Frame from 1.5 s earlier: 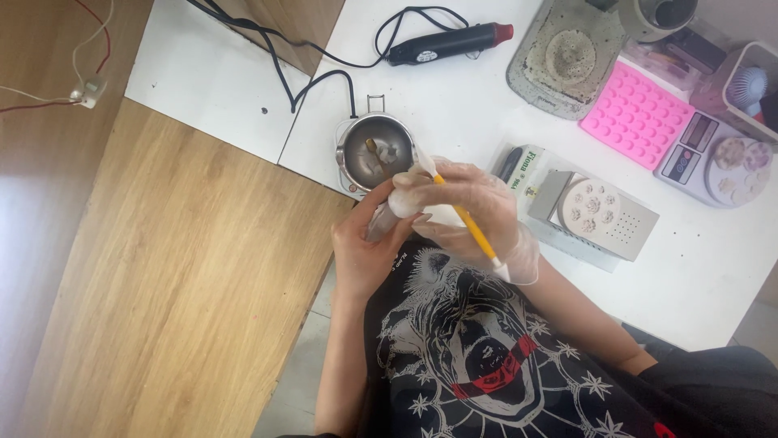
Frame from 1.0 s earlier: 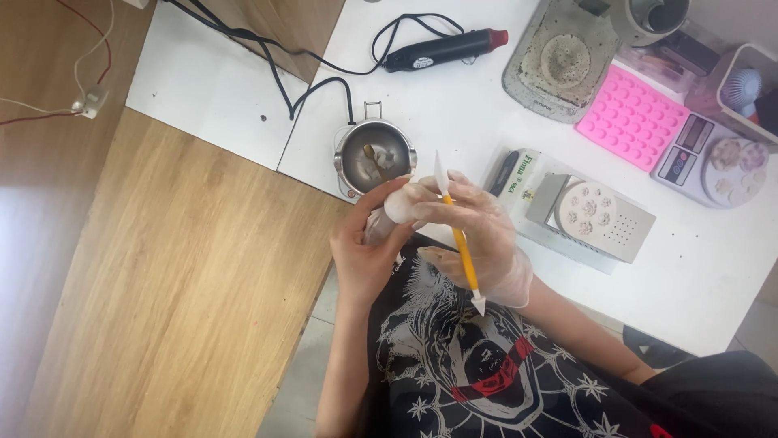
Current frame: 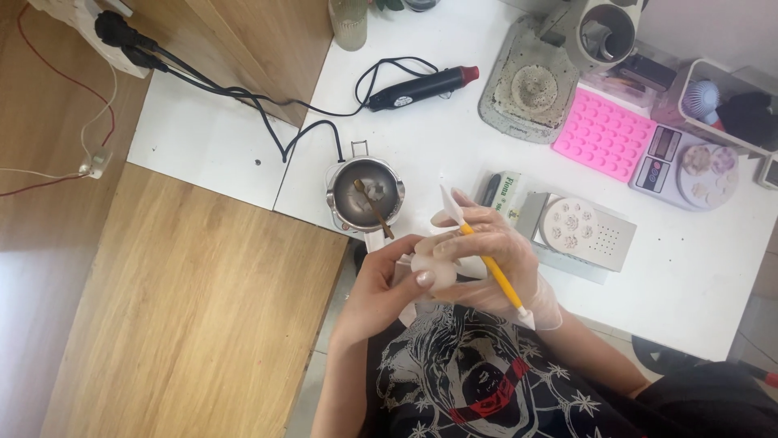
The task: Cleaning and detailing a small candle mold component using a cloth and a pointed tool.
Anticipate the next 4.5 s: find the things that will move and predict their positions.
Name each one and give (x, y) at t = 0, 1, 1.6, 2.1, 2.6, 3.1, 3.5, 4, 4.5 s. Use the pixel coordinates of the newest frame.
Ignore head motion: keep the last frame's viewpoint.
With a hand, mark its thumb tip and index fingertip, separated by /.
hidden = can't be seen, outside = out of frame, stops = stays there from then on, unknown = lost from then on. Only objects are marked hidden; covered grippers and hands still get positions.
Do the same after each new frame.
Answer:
small white rounded wax piece: (433, 268) (430, 238) (439, 237) (436, 229) (434, 231) (430, 199) (448, 211) (428, 230) (427, 230)
yellow sculpting tool with white tips: (487, 258) (477, 229) (485, 230) (481, 222) (476, 218) (479, 202) (500, 215) (462, 237) (465, 235)
white folded cloth: (407, 292) (428, 288) hidden hidden hidden (422, 256) (405, 229) (413, 231) (405, 217)
left hand: (433, 279)/(441, 250) (397, 230)/(422, 208) (415, 230)/(449, 213) (421, 233)/(438, 207) (433, 241)/(433, 210) (389, 216)/(395, 192) (409, 229)/(412, 210) (387, 228)/(421, 208) (393, 228)/(421, 202)
right hand: (425, 292)/(442, 251) (429, 251)/(430, 206) (435, 240)/(441, 201) (436, 228)/(427, 195) (437, 227)/(426, 192) (436, 211)/(431, 178) (455, 220)/(456, 182) (433, 255)/(431, 207) (428, 254)/(439, 206)

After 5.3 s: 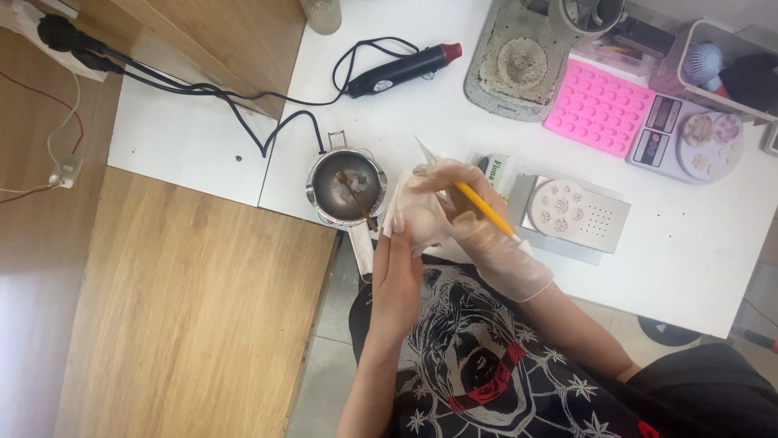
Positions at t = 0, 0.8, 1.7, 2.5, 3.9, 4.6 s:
small white rounded wax piece: (422, 224) (433, 214) (439, 209) (430, 207) (429, 213) (432, 192)
yellow sculpting tool with white tips: (474, 198) (475, 202) (493, 191) (474, 180) (470, 217) (463, 206)
white folded cloth: (404, 214) (410, 207) (427, 203) (415, 193) (403, 199) (397, 192)
left hand: (400, 227)/(414, 205) (401, 214)/(417, 194) (441, 216)/(410, 159) (422, 213)/(403, 158) (396, 209)/(417, 185) (394, 200)/(405, 176)
right hand: (431, 229)/(431, 177) (437, 210)/(439, 176) (466, 196)/(453, 152) (459, 190)/(439, 147) (418, 231)/(429, 187) (421, 217)/(433, 162)

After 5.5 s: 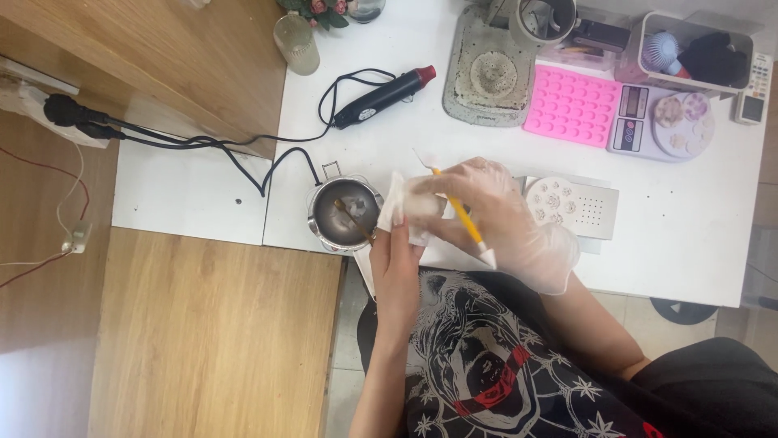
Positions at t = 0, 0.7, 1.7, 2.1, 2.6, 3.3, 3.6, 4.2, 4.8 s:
small white rounded wax piece: (422, 204) (432, 212) (441, 221) (439, 222) (433, 222) (433, 223) (433, 223) (437, 221) (439, 214)
yellow sculpting tool with white tips: (458, 209) (473, 223) (479, 231) (476, 231) (481, 205) (477, 210) (477, 208) (477, 202) (470, 208)
white folded cloth: (397, 209) (406, 215) (410, 216) (410, 217) (410, 226) (428, 247) (433, 247) (414, 228) (413, 223)
left hand: (396, 217)/(407, 196) (403, 221)/(409, 189) (405, 224)/(422, 204) (404, 224)/(422, 208) (407, 214)/(427, 207) (408, 208)/(419, 194) (406, 207)/(416, 192) (417, 210)/(415, 190) (416, 213)/(411, 194)
right hand: (422, 222)/(422, 185) (434, 228)/(439, 192) (442, 246)/(464, 212) (431, 252)/(446, 207) (448, 226)/(434, 186) (437, 232)/(433, 196) (452, 223)/(432, 194) (437, 209)/(426, 187) (429, 217)/(421, 185)

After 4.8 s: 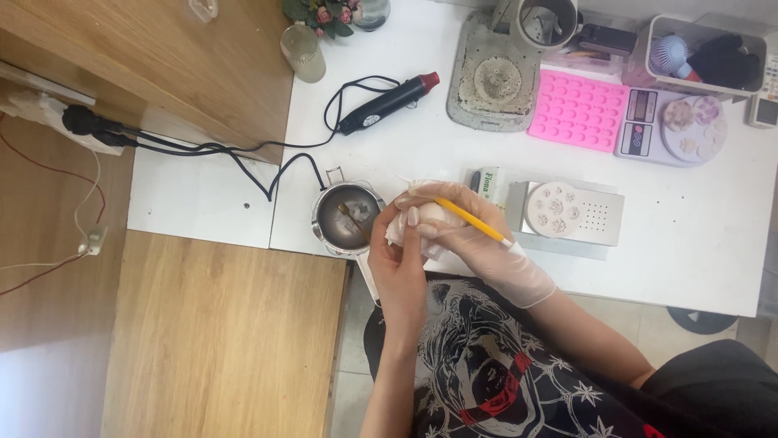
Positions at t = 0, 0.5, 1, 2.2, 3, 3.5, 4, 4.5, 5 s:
small white rounded wax piece: (433, 221) (445, 231) (440, 233) (407, 210) (419, 222) (434, 232) (428, 237) (420, 240) (411, 246)
yellow sculpting tool with white tips: (463, 215) (473, 244) (475, 242) (470, 191) (501, 206) (519, 259) (513, 261) (509, 265) (491, 277)
white folded cloth: (408, 230) (412, 222) (410, 237) (406, 222) (398, 228) (418, 243) (409, 241) (402, 242) (395, 247)
left hand: (411, 221)/(407, 201) (419, 231)/(410, 194) (417, 244)/(419, 217) (372, 217)/(393, 198) (439, 241)/(413, 186) (447, 248)/(412, 198) (445, 252)/(418, 201) (436, 259)/(419, 214) (425, 265)/(412, 220)
right hand: (422, 224)/(415, 193) (423, 243)/(437, 206) (425, 237)/(434, 197) (441, 196)/(419, 170) (456, 207)/(461, 190) (463, 235)/(473, 232) (461, 249)/(462, 240) (457, 247)/(453, 246) (444, 260)/(441, 255)

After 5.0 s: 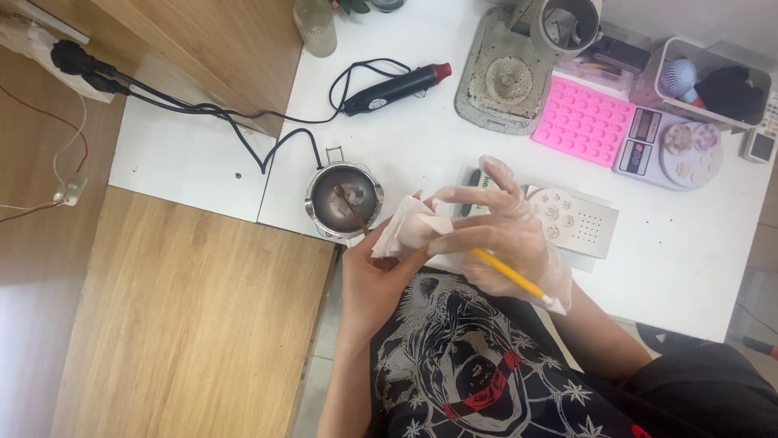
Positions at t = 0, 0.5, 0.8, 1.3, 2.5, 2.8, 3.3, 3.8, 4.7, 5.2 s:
small white rounded wax piece: (416, 229) (413, 230) (404, 219) (425, 213) (439, 198) (434, 229) (466, 244) (601, 246) (648, 218) (648, 218)
yellow sculpting tool with white tips: (497, 265) (492, 258) (494, 226) (467, 232) (488, 203) (457, 259) (473, 273) (594, 275) (671, 253) outside
white folded cloth: (400, 229) (399, 227) (394, 222) (401, 224) (412, 240) (414, 259) (434, 264) (463, 247) (484, 259) (450, 266)
left hand: (429, 249)/(419, 203) (420, 242)/(415, 209) (373, 215)/(401, 192) (398, 221)/(406, 194) (396, 226)/(408, 201) (405, 221)/(425, 212) (437, 226)/(460, 221) (451, 217)/(467, 209) (470, 233)/(474, 222) (446, 234)/(451, 231)
right hand: (450, 245)/(449, 239) (441, 243)/(433, 239) (453, 214)/(451, 196) (417, 230)/(437, 190) (438, 214)/(442, 174) (424, 248)/(446, 209) (453, 262)/(481, 232) (577, 260)/(601, 236) (654, 248)/(672, 216) outside

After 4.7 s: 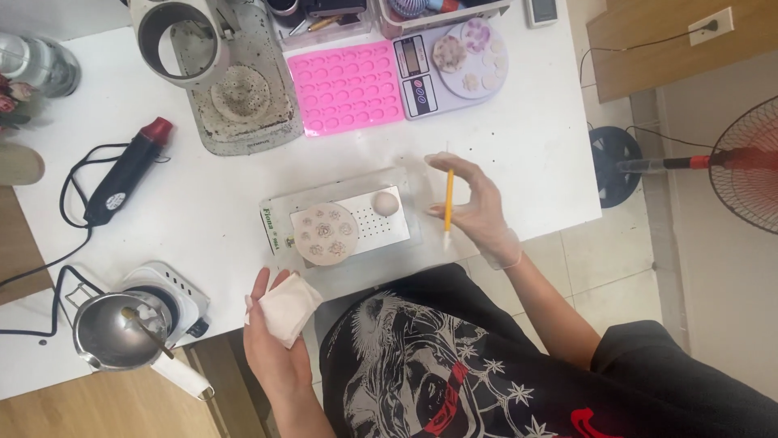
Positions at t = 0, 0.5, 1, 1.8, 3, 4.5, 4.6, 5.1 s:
small white rounded wax piece: (384, 202) (384, 202) (384, 202) (401, 189) (302, 248) (397, 197) stops
yellow sculpting tool with white tips: (449, 202) (548, 179) (437, 221) (435, 204) (342, 242) (293, 277) (285, 283) (266, 322)
white folded cloth: (289, 308) (269, 329) (258, 332) (261, 328) (281, 266) (256, 270) (253, 262) (242, 258)
left hand: (248, 303)/(267, 273) (240, 307)/(258, 289) (237, 318)/(246, 296) (245, 312)/(259, 293) (266, 267)/(266, 233) (240, 279)/(261, 288) (240, 274)/(260, 272) (244, 268)/(260, 267)
right hand: (427, 210)/(437, 161) (541, 158)/(506, 143) (419, 205)/(413, 188) (411, 201)/(422, 180) (313, 266)/(321, 216) (262, 280)/(261, 263) (258, 291)/(255, 274) (247, 327)/(246, 311)

